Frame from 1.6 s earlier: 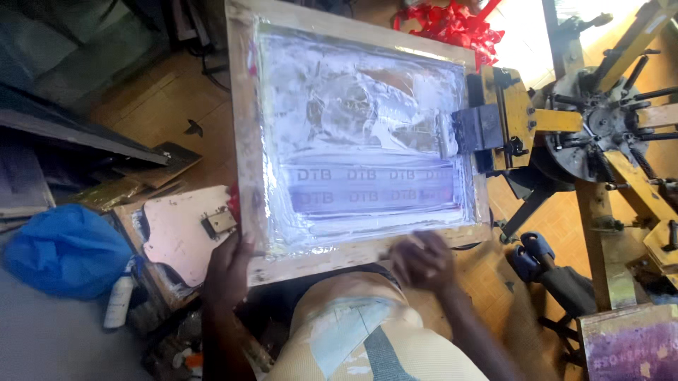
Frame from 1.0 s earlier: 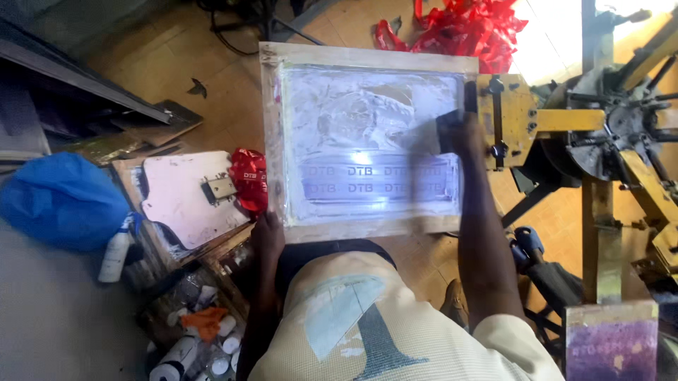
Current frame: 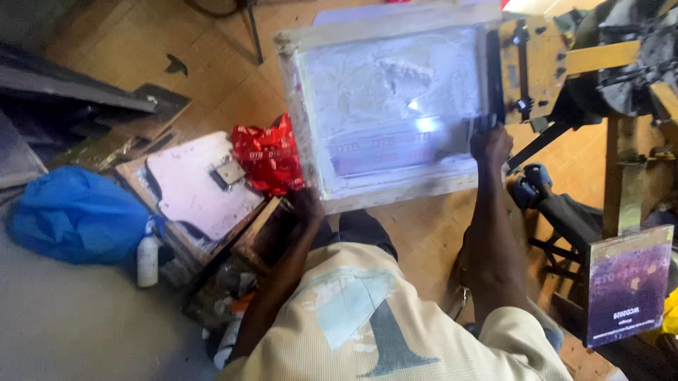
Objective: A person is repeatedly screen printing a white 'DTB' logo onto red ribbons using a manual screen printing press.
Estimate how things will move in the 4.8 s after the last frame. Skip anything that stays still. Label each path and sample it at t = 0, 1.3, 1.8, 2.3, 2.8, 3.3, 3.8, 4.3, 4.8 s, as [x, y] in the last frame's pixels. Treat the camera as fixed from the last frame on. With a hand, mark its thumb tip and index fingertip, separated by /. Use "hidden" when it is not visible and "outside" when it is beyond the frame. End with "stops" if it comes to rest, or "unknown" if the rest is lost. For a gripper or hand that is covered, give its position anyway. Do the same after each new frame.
small dark squeegee: [475, 131] [412, 155] [350, 161] [483, 131] [388, 148] [325, 155] [439, 127] [479, 85] [497, 75]
left hand: [309, 183]/[308, 184] [310, 188]/[314, 197] [311, 185]/[312, 191] [307, 184]/[308, 186] [310, 182]/[315, 192] [318, 204]/[315, 200] [314, 182]/[316, 194] [313, 188]/[305, 188] [314, 192]/[312, 196]
right hand: [478, 136]/[485, 131] [409, 169]/[427, 157] [366, 169]/[367, 160] [480, 134]/[490, 133] [382, 161]/[391, 153] [321, 171]/[330, 166] [436, 135]/[448, 127] [476, 83]/[488, 79] [436, 138]/[438, 129]

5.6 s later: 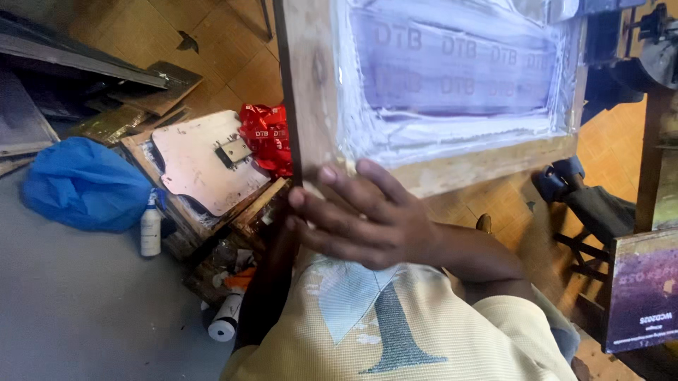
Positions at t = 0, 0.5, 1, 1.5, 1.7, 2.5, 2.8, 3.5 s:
wooden screen printing frame: [445, 32] [487, 55] stops
red ribbon strip: hidden [353, 151] [410, 139] [413, 138] [420, 140] [448, 148] [385, 145] [356, 148]
left hand: [323, 171]/[325, 169] [325, 161]/[335, 164] [322, 162]/[325, 162] [327, 162]/[329, 161] [324, 161]/[327, 160] [285, 149]/[283, 153] [214, 170]/[219, 167] [185, 182]/[191, 180]
right hand: [307, 221]/[286, 224] [356, 180]/[361, 157] [501, 123]/[523, 126] [526, 127]/[500, 121] [537, 122]/[534, 128] [636, 123]/[639, 104] [556, 120]/[559, 120] [508, 122]/[513, 123]

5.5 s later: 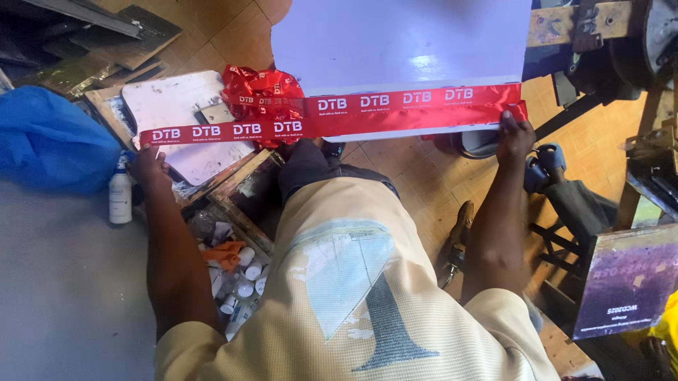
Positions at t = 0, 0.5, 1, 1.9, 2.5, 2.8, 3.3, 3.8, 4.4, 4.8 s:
red ribbon strip: [334, 125] [334, 119] [340, 125] [337, 102] stops
red ribbon strip: [413, 98] [413, 98] [413, 98] [413, 98] [417, 96] [421, 94] [415, 95] [447, 100] [375, 114] [384, 113]
left hand: [168, 144]/[163, 143] [149, 139]/[152, 140] [306, 143]/[289, 120] [273, 91]/[296, 97] [302, 110]/[305, 113] [310, 118]/[307, 120] [311, 118]/[309, 120] [324, 117]/[320, 119] [221, 123]/[226, 120] [187, 129]/[198, 118]
right hand: [504, 110]/[510, 115] [508, 112]/[509, 115] [424, 130]/[427, 128] [534, 66]/[512, 91] [525, 87]/[517, 86] [532, 88]/[536, 83] [499, 108]/[502, 95] [578, 111]/[583, 103] [440, 107]/[436, 112] [448, 101]/[423, 97]

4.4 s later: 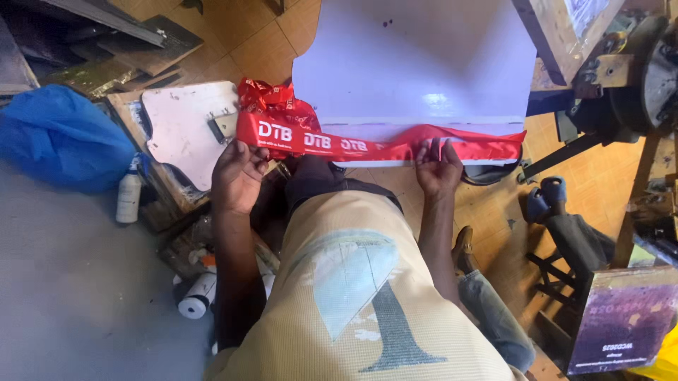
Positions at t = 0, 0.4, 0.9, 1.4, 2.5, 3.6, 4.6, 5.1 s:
red ribbon strip: [387, 147] [400, 150] [429, 145] [455, 125] [361, 145] [346, 144] [352, 145] [366, 143]
left hand: [244, 146]/[248, 143] [220, 157]/[229, 147] [224, 170]/[229, 162] [282, 142]/[283, 142] [194, 156]/[196, 155] [174, 151]/[173, 150] stops
right hand: [447, 142]/[443, 147] [456, 138]/[433, 132] [517, 133]/[502, 122] [588, 135]/[584, 125] [514, 136]/[518, 138] [512, 137]/[521, 143] [510, 137]/[518, 142] [503, 131]/[521, 146]

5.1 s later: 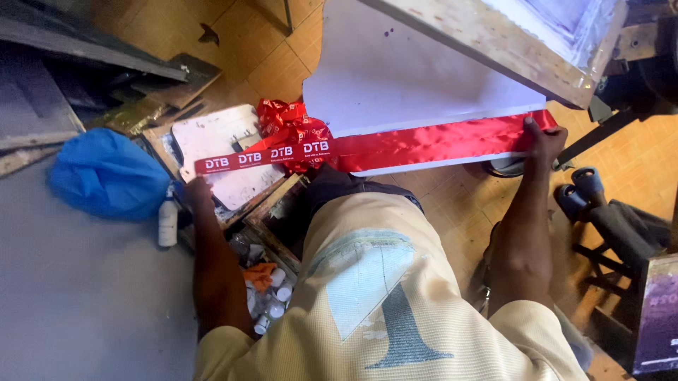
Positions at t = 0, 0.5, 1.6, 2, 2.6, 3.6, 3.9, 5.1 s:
wooden screen printing frame: [519, 32] [519, 32] [519, 32] [519, 32] outside [475, 55] [426, 93] [415, 79]
small dark squeegee: hidden hidden outside outside outside outside [567, 40] [430, 125]
red ribbon strip: [371, 144] [413, 139] [413, 139] [413, 139] [413, 139] hidden hidden hidden
left hand: [191, 170]/[196, 172] [368, 167]/[368, 148] [374, 169]/[347, 139] [370, 163]/[348, 140] [338, 148]/[335, 143] [308, 156]/[300, 129] [302, 169]/[302, 164] [304, 144]/[313, 153]
right hand: [524, 114]/[547, 128] [367, 176]/[369, 156] [422, 132]/[456, 115] [422, 138]/[428, 135] [504, 87]/[513, 85] [419, 218]/[423, 211] [587, 55]/[589, 59] [438, 137]/[441, 118]

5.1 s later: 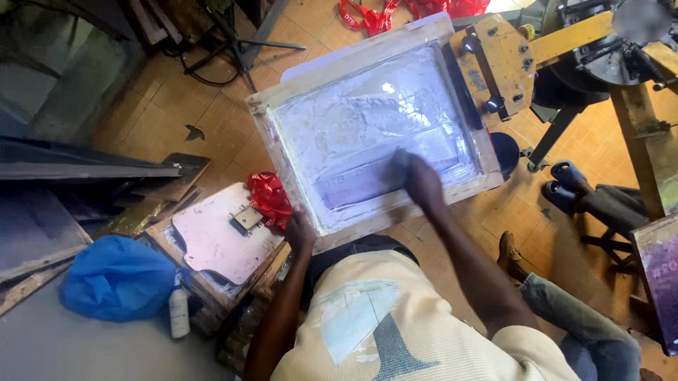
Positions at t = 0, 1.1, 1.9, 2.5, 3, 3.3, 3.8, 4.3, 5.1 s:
wooden screen printing frame: [376, 132] [379, 146] [380, 138] [377, 142] [376, 138] [378, 147] [376, 143] [373, 141] [384, 130]
small dark squeegee: [400, 165] [412, 160] [334, 195] [461, 138] [427, 154] [369, 179] [304, 199] [439, 130] [445, 100]
left hand: [296, 205]/[306, 212] [298, 210]/[307, 215] [299, 208]/[309, 212] [296, 208]/[307, 210] [296, 209]/[308, 216] [296, 210]/[307, 214] [296, 206]/[309, 216] [295, 208]/[307, 214] [303, 232]/[308, 234]
right hand: [410, 173]/[409, 157] [410, 174]/[415, 171] [346, 202]/[349, 195] [457, 143]/[468, 138] [431, 167]/[438, 161] [373, 188]/[379, 183] [312, 204]/[317, 197] [449, 128]/[453, 119] [390, 147]/[390, 136]

